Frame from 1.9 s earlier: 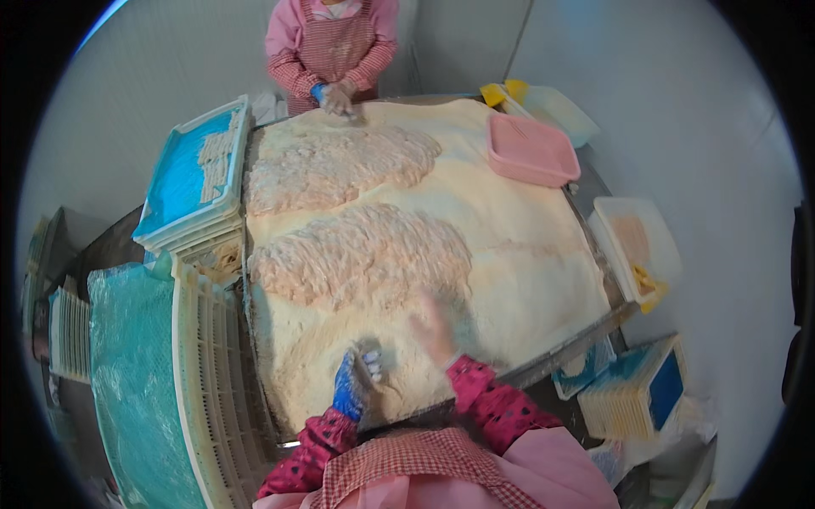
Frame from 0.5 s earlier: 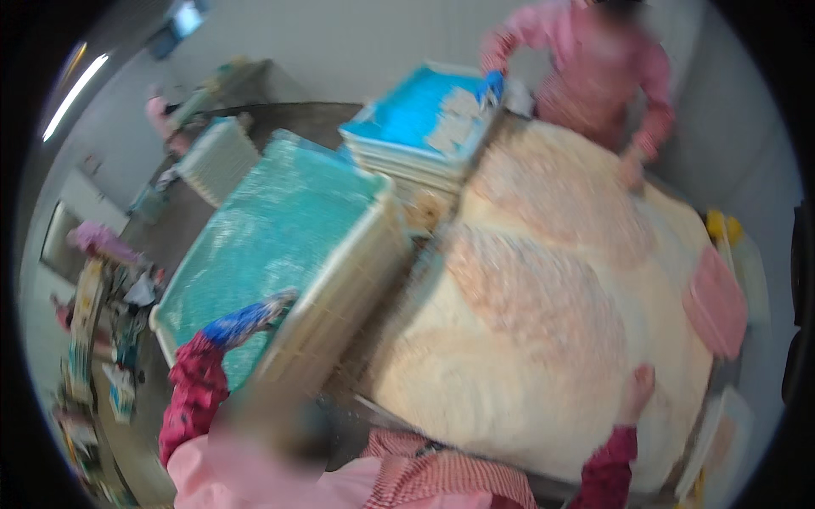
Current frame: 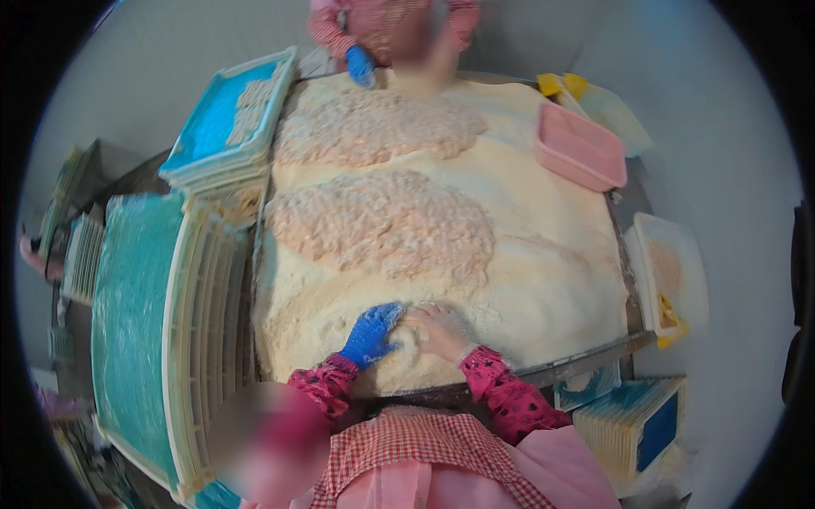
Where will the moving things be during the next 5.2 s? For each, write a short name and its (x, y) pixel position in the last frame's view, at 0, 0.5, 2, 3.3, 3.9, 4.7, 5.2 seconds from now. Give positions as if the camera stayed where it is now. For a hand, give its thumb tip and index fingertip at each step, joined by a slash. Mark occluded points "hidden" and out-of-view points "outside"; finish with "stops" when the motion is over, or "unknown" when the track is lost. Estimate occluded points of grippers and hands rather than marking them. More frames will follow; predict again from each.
floured chicken strip: hidden hidden (428, 320) (345, 330) (177, 416) hidden hidden
floured chicken strip: hidden hidden hidden hidden hidden (476, 256) (445, 330)
left hand: (397, 344)/(399, 312) (395, 309)/(410, 312) (413, 330)/(418, 306) (325, 313)/(349, 305) (175, 416)/(175, 406) (427, 325)/(429, 312) (373, 318)/(374, 299)
right hand: (421, 336)/(418, 312) (424, 308)/(433, 279) (436, 329)/(436, 308) (471, 251)/(472, 239) (510, 236)/(508, 236) (477, 253)/(482, 246) (473, 328)/(471, 320)

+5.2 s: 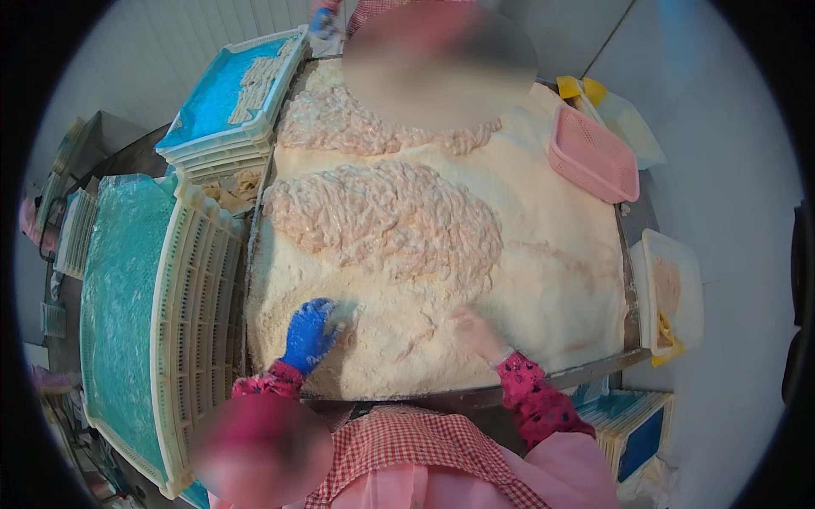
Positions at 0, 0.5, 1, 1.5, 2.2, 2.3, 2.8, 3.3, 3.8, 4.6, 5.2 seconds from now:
floured chicken strip: (422, 335) (412, 330) (369, 320) (109, 238) (150, 278) stops
floured chicken strip: hidden hidden hidden hidden (394, 334) (414, 331) (418, 316) (346, 333) (157, 342) hidden hidden
floured chicken strip: hidden hidden hidden hidden hidden hidden hidden hidden hidden (426, 329) (374, 331)
left hand: (341, 327)/(342, 305) (401, 338)/(409, 323) (373, 318)/(382, 297) (103, 231)/(117, 224) (366, 346)/(362, 338) (406, 329)/(392, 308) (422, 322)/(426, 311) (330, 317)/(350, 308) (131, 333)/(143, 325) (398, 341)/(404, 323) (372, 324)/(396, 314)
right hand: (453, 331)/(451, 322) (470, 330)/(478, 314) (368, 333)/(365, 297) (391, 235)/(389, 228) (436, 332)/(433, 320) (426, 337)/(423, 323) (462, 315)/(467, 295) (395, 270)/(401, 246) (435, 251)/(433, 243) (475, 340)/(475, 323) (374, 347)/(369, 306)

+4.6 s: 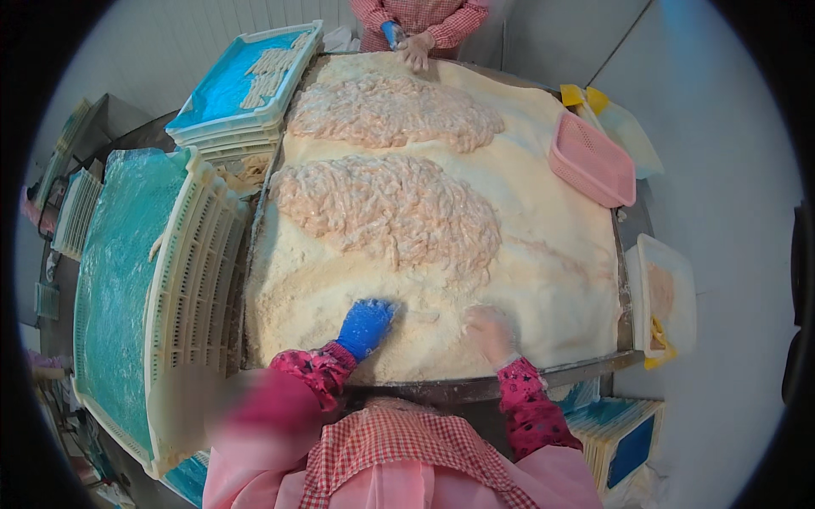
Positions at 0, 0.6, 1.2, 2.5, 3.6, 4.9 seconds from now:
floured chicken strip: (418, 316) (365, 312) (147, 392) hidden hidden (125, 409)
floured chicken strip: hidden hidden hidden (414, 330) (168, 191) (144, 237)
left hand: (390, 327)/(396, 309) (364, 306)/(388, 297) (133, 394)/(133, 385) (412, 322)/(412, 295) (176, 208)/(180, 186) (342, 300)/(358, 289)
right hand: (466, 328)/(467, 311) (365, 325)/(361, 284) (449, 256)/(449, 248) (404, 322)/(402, 291) (432, 306)/(431, 294) (387, 295)/(389, 266)

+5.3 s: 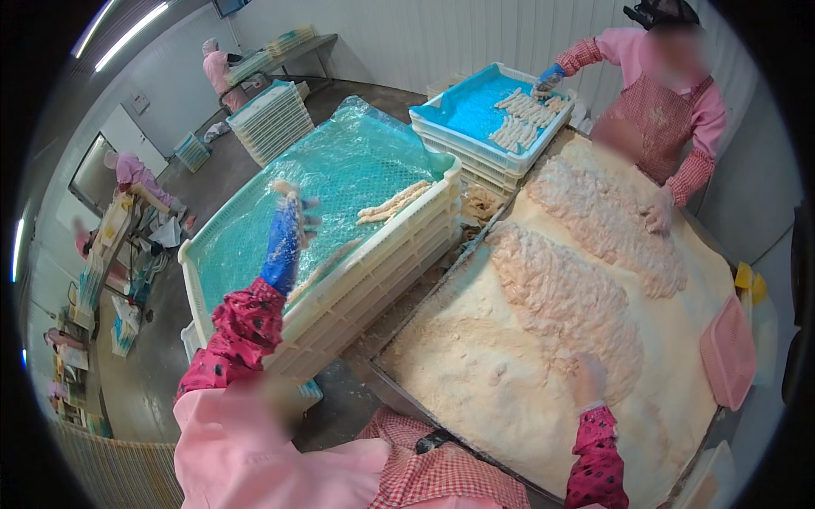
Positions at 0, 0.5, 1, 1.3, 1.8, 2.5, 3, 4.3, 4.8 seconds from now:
floured chicken strip: (295, 207) (321, 230) (352, 257) stops
floured chicken strip: hidden (580, 363) (533, 389) (532, 401) (531, 409) (418, 317) (273, 321) (280, 318) (280, 318)
floured chicken strip: hidden hidden hidden hidden hidden hidden (600, 343) (536, 406) (535, 402)
left hand: (303, 201)/(315, 200) (377, 267)/(384, 239) (511, 392)/(516, 378) (527, 383)/(543, 385) (528, 397)/(540, 392) (397, 290)/(432, 292) (259, 310)/(271, 300) (524, 388)/(538, 374) (529, 386)/(542, 384)
right hand: (571, 370)/(575, 361) (578, 368)/(583, 363) (531, 431)/(539, 418) (539, 421)/(548, 405) (540, 409)/(552, 379) (590, 336)/(597, 330) (590, 345)/(593, 337) (535, 413)/(541, 392) (543, 392)/(554, 365)

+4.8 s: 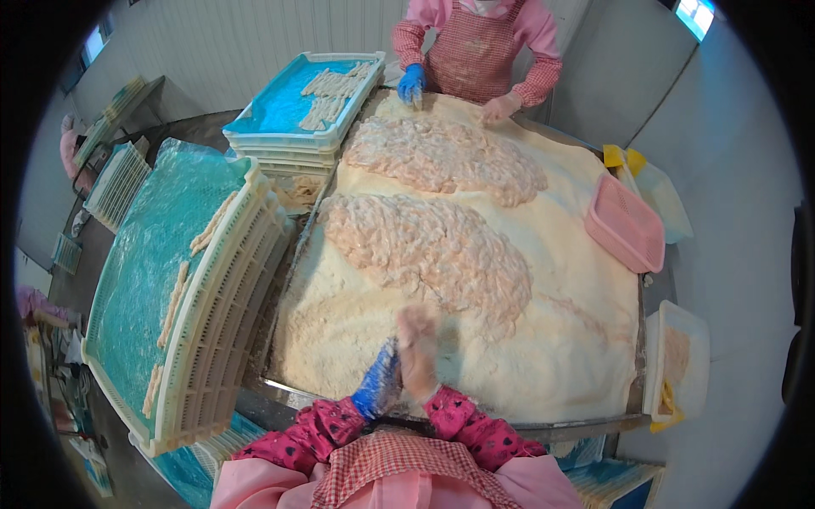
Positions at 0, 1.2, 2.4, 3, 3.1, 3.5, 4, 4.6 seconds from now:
floured chicken strip: (400, 356) (206, 217) stops
floured chicken strip: hidden (392, 348) (374, 344) (130, 377) (148, 374) (147, 386) stops
floured chicken strip: hidden hidden hidden (474, 242) (489, 235) (401, 348) (421, 348) (385, 347)
left hand: (394, 343)/(411, 334) (342, 353)/(346, 300) (356, 335)/(374, 326) (121, 367)/(135, 358) (127, 373)/(138, 364) (310, 381)/(297, 334) (401, 354)/(407, 337) (370, 328)/(383, 317)
right hand: (399, 344)/(400, 312) (408, 365)/(416, 327) (397, 329)/(408, 297) (471, 247)/(471, 240) (476, 241)/(476, 234) (437, 368)/(435, 340) (457, 366)/(461, 348) (396, 313)/(409, 279)

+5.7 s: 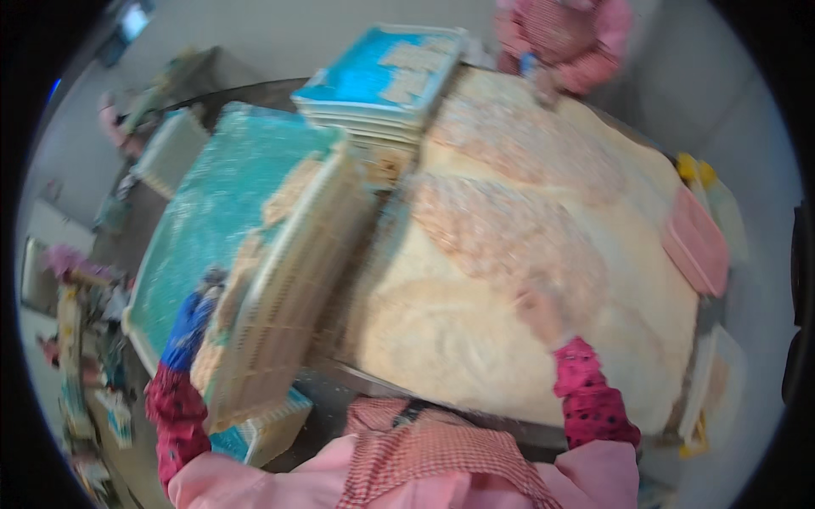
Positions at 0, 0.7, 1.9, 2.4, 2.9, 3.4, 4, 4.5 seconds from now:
floured chicken strip: (233, 288) (239, 273) stops
floured chicken strip: (522, 294) (509, 345) (285, 180) stops
floured chicken strip: hidden hidden (570, 229) (488, 357) (501, 331) (422, 348) (202, 339) (199, 350)
floured chicken strip: hidden hidden hidden hidden hidden hidden (555, 236) (480, 353)
left hand: (215, 298)/(221, 279) (485, 344)/(494, 331) (267, 155)/(280, 166) (447, 346)/(457, 299) (496, 339)/(499, 327) (415, 320)/(438, 322) (184, 327)/(197, 313) (466, 369)/(469, 337)
right hand: (528, 306)/(529, 294) (526, 360)/(532, 340) (554, 229)/(559, 222) (499, 370)/(506, 341) (539, 353)/(548, 334) (511, 264)/(515, 246) (544, 244)/(545, 236) (496, 362)/(498, 340)

